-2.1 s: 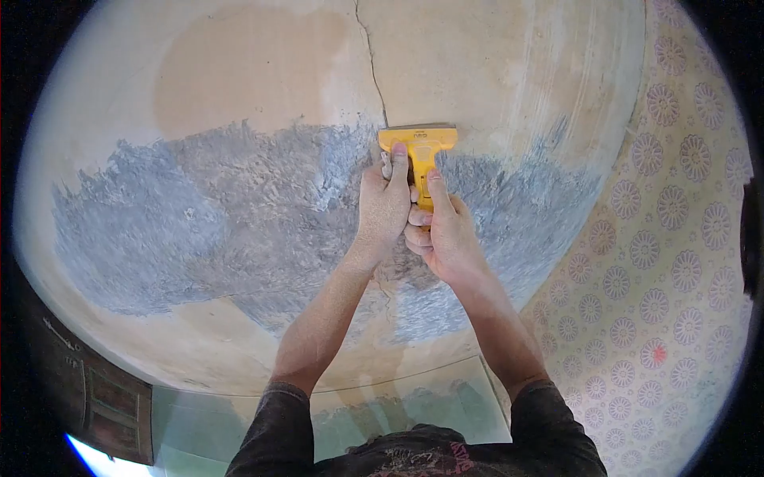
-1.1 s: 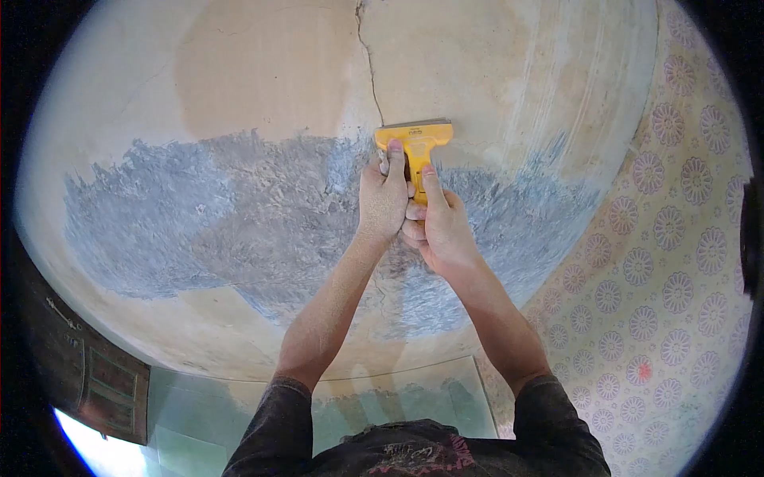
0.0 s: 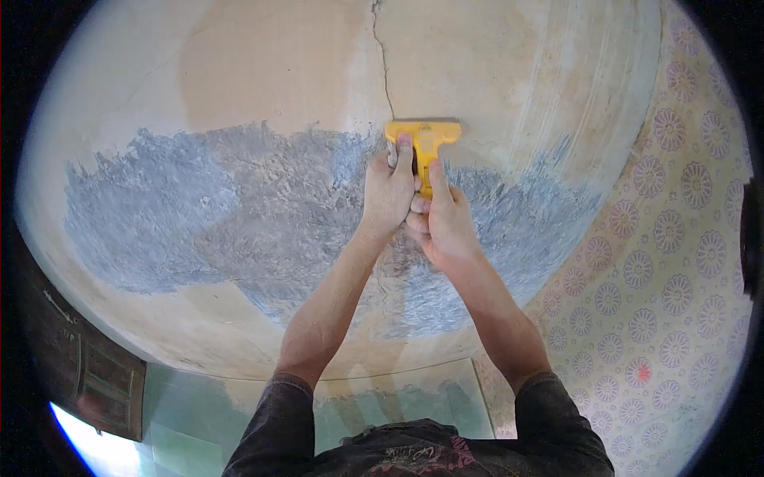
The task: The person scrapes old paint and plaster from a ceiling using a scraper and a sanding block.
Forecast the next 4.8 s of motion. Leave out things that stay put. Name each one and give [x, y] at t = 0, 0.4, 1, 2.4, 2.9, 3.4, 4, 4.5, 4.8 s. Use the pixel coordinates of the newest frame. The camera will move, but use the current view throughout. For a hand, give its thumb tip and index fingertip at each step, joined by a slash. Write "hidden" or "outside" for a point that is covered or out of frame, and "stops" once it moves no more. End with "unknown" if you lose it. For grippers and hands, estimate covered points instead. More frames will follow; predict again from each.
yellow scraper: [426, 143] [426, 143] [424, 154] [422, 153] [425, 142] [425, 134] [425, 131] [424, 141] [420, 177]
dusty wooden sanding block: [392, 154] [391, 156] [390, 167] [386, 164] [390, 151] [390, 144] [390, 141] [389, 149] [386, 183]
left hand: [409, 142]/[419, 173] [404, 139]/[418, 172] [406, 150]/[418, 178] [399, 146]/[413, 179] [403, 138]/[417, 168] [405, 130]/[419, 158] [406, 129]/[422, 158] [403, 134]/[415, 164] [399, 169]/[409, 196]
right hand: [441, 167]/[420, 192] [439, 164]/[420, 190] [438, 174]/[421, 200] [430, 173]/[412, 199] [434, 162]/[418, 186] [436, 156]/[419, 181] [437, 153]/[419, 182] [433, 160]/[418, 186] [429, 192]/[412, 217]

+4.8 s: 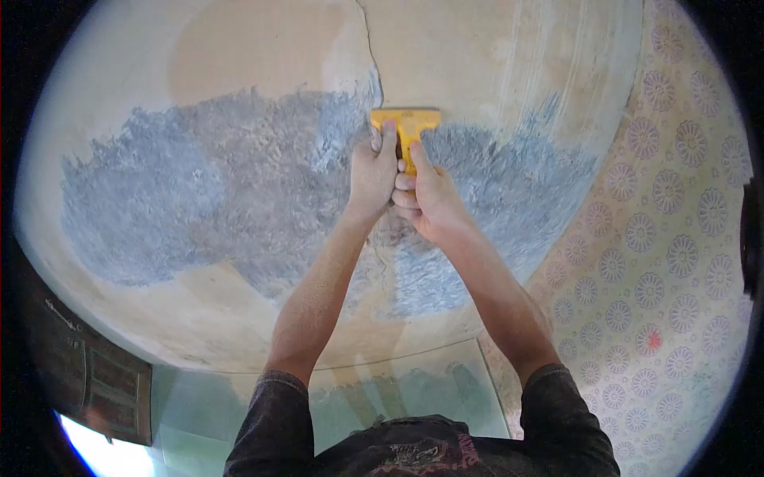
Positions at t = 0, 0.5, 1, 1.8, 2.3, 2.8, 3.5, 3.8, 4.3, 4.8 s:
yellow scraper: [408, 129] [409, 352] [408, 403] [304, 391] [259, 378] [247, 367] [340, 355] [373, 365] [431, 342] [426, 344]
dusty wooden sanding block: [375, 138] hidden hidden [284, 405] [245, 389] [234, 381] [172, 234] [243, 55] [304, 137] [302, 143]
left hand: [387, 123]/[399, 152] [397, 351]/[401, 367] [397, 406]/[403, 417] [290, 394]/[298, 410] [249, 379]/[261, 389] [240, 373]/[250, 381] [176, 233]/[178, 224] [239, 75]/[253, 49] [292, 157]/[319, 135] [288, 162]/[301, 146]
right hand: [418, 142]/[403, 169] [406, 370]/[407, 386] [400, 419]/[406, 425] [303, 406]/[310, 416] [261, 388]/[265, 400] [251, 382]/[256, 396] [329, 365]/[329, 373] [361, 375]/[359, 381] [421, 352]/[418, 357] [417, 355]/[415, 361]

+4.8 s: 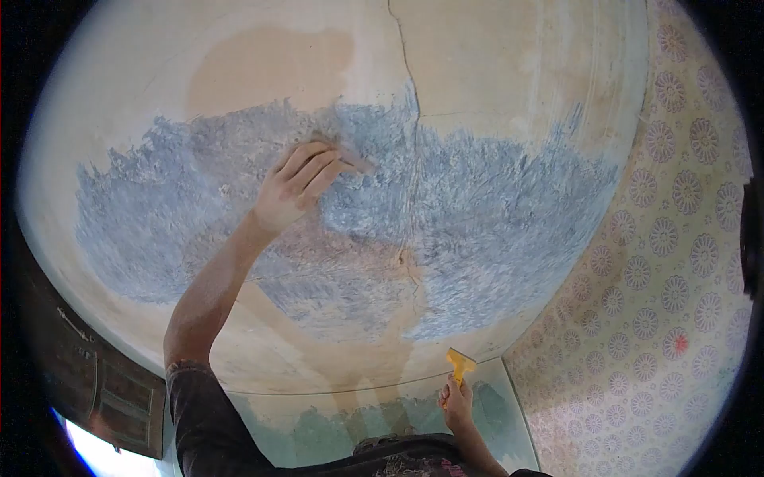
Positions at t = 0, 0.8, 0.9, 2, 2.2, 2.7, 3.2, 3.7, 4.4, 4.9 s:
yellow scraper: [460, 364] [467, 361] [470, 362] [474, 355] [477, 352] [483, 358] [490, 368] [483, 360] [473, 354] [460, 360]
dusty wooden sanding block: [339, 157] [348, 154] [347, 157] [367, 127] [350, 96] [410, 152] [230, 121] [195, 122] [322, 142] [336, 143]
left hand: [324, 177]/[339, 160] [343, 187]/[357, 153] [335, 187]/[353, 158] [379, 174]/[385, 140] [371, 145]/[374, 105] [400, 181]/[415, 152] [253, 145]/[235, 121] [205, 144]/[193, 124] [331, 174]/[334, 154] [345, 177]/[343, 148]
right hand: [451, 375]/[448, 381] [459, 372]/[457, 379] [461, 373]/[459, 379] [466, 366]/[465, 372] [469, 362]/[467, 368] [475, 368]/[473, 375] [482, 374]/[479, 383] [476, 367]/[473, 372] [466, 362]/[464, 369] [454, 371]/[453, 377]

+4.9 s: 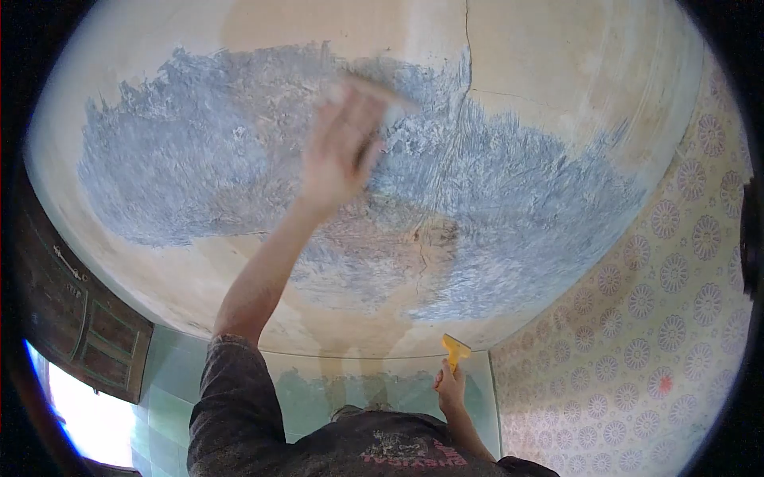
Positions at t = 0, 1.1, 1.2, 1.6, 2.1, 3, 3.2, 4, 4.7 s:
yellow scraper: [455, 351] [456, 359] [453, 358] [457, 357] [470, 368] [377, 359] [332, 356] [313, 367] [287, 283]
dusty wooden sanding block: [374, 99] [318, 171] [327, 176] [352, 173] [388, 218] [323, 369] [306, 367] [275, 368] [264, 294]
left hand: [377, 138]/[382, 105] [337, 198]/[334, 175] [349, 203]/[344, 181] [370, 208]/[367, 182] [374, 238]/[387, 221] [333, 369]/[329, 368] [317, 369]/[311, 366] [284, 367]/[286, 377] [272, 287]/[283, 290]
right hand: [447, 361]/[444, 367] [447, 368]/[445, 374] [444, 367]/[442, 373] [450, 365]/[448, 371] [461, 375]/[458, 380] [379, 370]/[380, 374] [332, 370]/[338, 373] [312, 375]/[308, 384] [280, 289]/[282, 295]

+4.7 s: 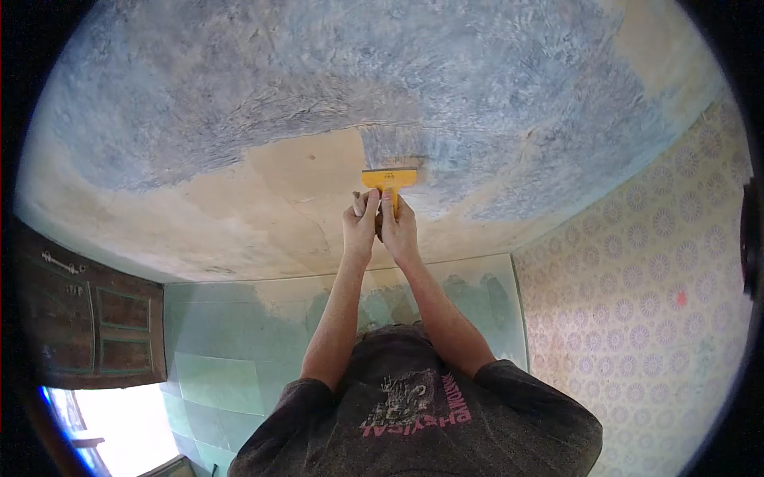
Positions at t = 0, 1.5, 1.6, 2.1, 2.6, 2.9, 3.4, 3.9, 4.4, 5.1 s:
yellow scraper: [390, 186] [390, 157] [393, 163] [395, 164] [395, 165] [394, 162] [391, 155] [389, 153] [394, 159] [390, 147]
dusty wooden sanding block: [359, 204] [362, 171] [367, 176] [367, 177] [368, 177] [367, 177] [364, 171] [361, 168] [367, 172] [361, 161]
left hand: [374, 194]/[382, 196] [376, 163]/[378, 179] [378, 165]/[379, 183] [382, 167]/[383, 184] [381, 166]/[381, 187] [379, 164]/[381, 184] [377, 159]/[379, 178] [374, 154]/[374, 173] [381, 161]/[381, 179] [377, 152]/[376, 170]
right hand: [387, 194]/[379, 202] [385, 166]/[380, 170] [385, 169]/[382, 172] [389, 172]/[386, 175] [389, 173]/[385, 177] [387, 170]/[384, 174] [385, 165]/[381, 169] [383, 159]/[378, 165] [388, 165]/[384, 171] [385, 159]/[382, 164]

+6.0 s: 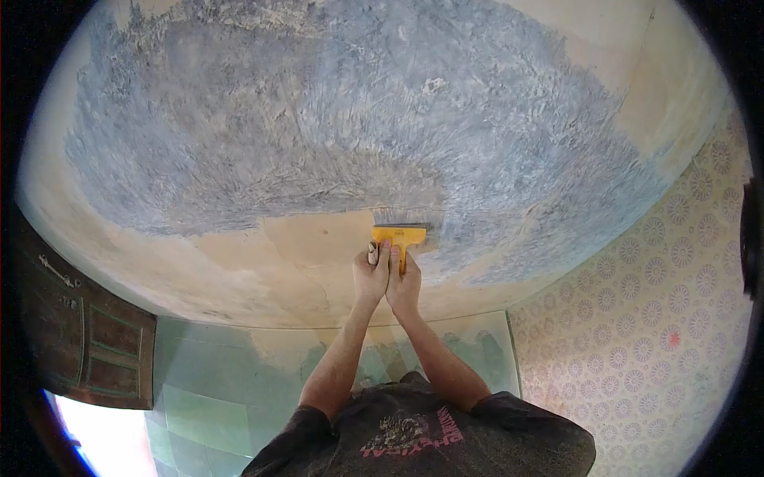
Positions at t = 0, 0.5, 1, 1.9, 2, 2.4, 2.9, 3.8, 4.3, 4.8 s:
yellow scraper: [401, 241] [399, 252] [398, 322] [419, 342] [425, 341] [456, 304] [458, 256] [453, 259] stops
dusty wooden sanding block: [372, 253] [374, 261] [378, 325] [389, 340] [395, 340] [430, 315] [443, 271] [433, 271] stops
left hand: [387, 245]/[386, 261] [388, 255]/[385, 264] [389, 318]/[392, 328] [402, 335]/[401, 347] [409, 335]/[407, 347] [437, 303]/[442, 308] [450, 260]/[453, 264] [443, 261]/[443, 275] stops
right hand: [394, 252]/[391, 254] [393, 260]/[388, 263] [397, 323]/[390, 338] [413, 347]/[407, 355] [418, 345]/[412, 352] [455, 313]/[448, 323] [460, 267]/[455, 257] [455, 265]/[444, 269] stops

